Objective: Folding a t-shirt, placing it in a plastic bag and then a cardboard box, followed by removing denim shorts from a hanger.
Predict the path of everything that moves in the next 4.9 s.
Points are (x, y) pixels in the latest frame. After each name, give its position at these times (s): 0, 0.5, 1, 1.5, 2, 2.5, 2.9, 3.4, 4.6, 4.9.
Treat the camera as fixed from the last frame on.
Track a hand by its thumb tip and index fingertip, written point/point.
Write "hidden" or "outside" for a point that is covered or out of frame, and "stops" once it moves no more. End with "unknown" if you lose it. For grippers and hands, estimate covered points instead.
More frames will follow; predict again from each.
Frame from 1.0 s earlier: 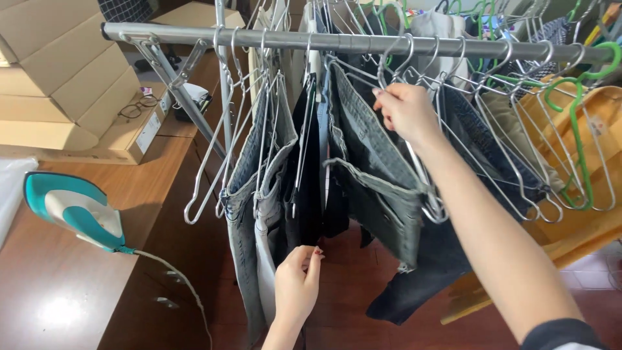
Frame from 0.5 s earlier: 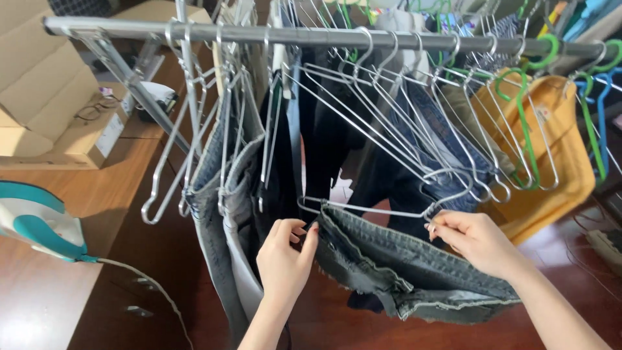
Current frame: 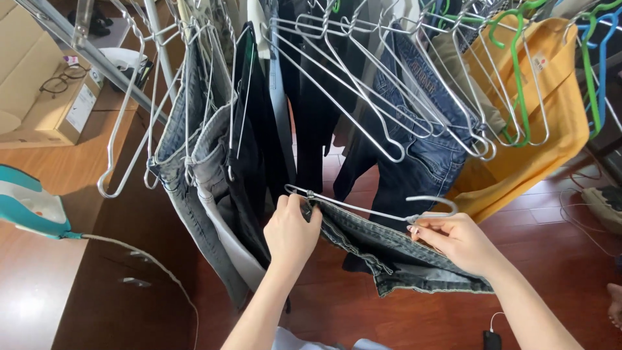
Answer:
dark gray denim shorts: (394, 258) (387, 261) (375, 259) (372, 259) (372, 259) (376, 256) (353, 243) (301, 189) (318, 224) (326, 236)
silver metal hanger: (398, 222) (390, 228) (387, 240) (395, 245) (402, 242) (441, 172) (486, 97) (538, 144) hidden hidden
left hand: (316, 211)/(303, 208) (313, 207)/(309, 203) (307, 204)/(306, 201) (296, 203)/(300, 204) (288, 213)/(291, 213) (297, 197)/(299, 205) (324, 202)/(326, 211) (311, 206)/(311, 211) (326, 186)/(322, 197) (320, 188)/(316, 197)
right hand: (416, 229)/(413, 240) (393, 232)/(395, 245) (395, 236)/(406, 260) (405, 245)/(411, 266) (425, 245)/(434, 267) (490, 195)/(492, 230) (556, 148)/(525, 189) (557, 115)/(548, 145) (450, 50)/(464, 70) (442, 222)/(433, 224)

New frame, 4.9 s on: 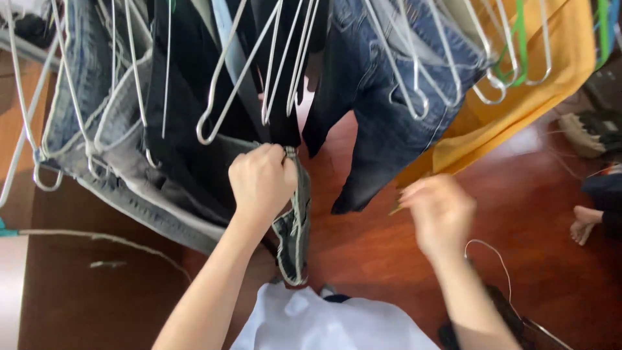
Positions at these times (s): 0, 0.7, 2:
dark gray denim shorts: (290, 219) (295, 220) outside
left hand: (278, 163)/(273, 176) (250, 206)/(247, 216) outside
right hand: (420, 192)/(410, 195) (337, 267)/(335, 246) outside

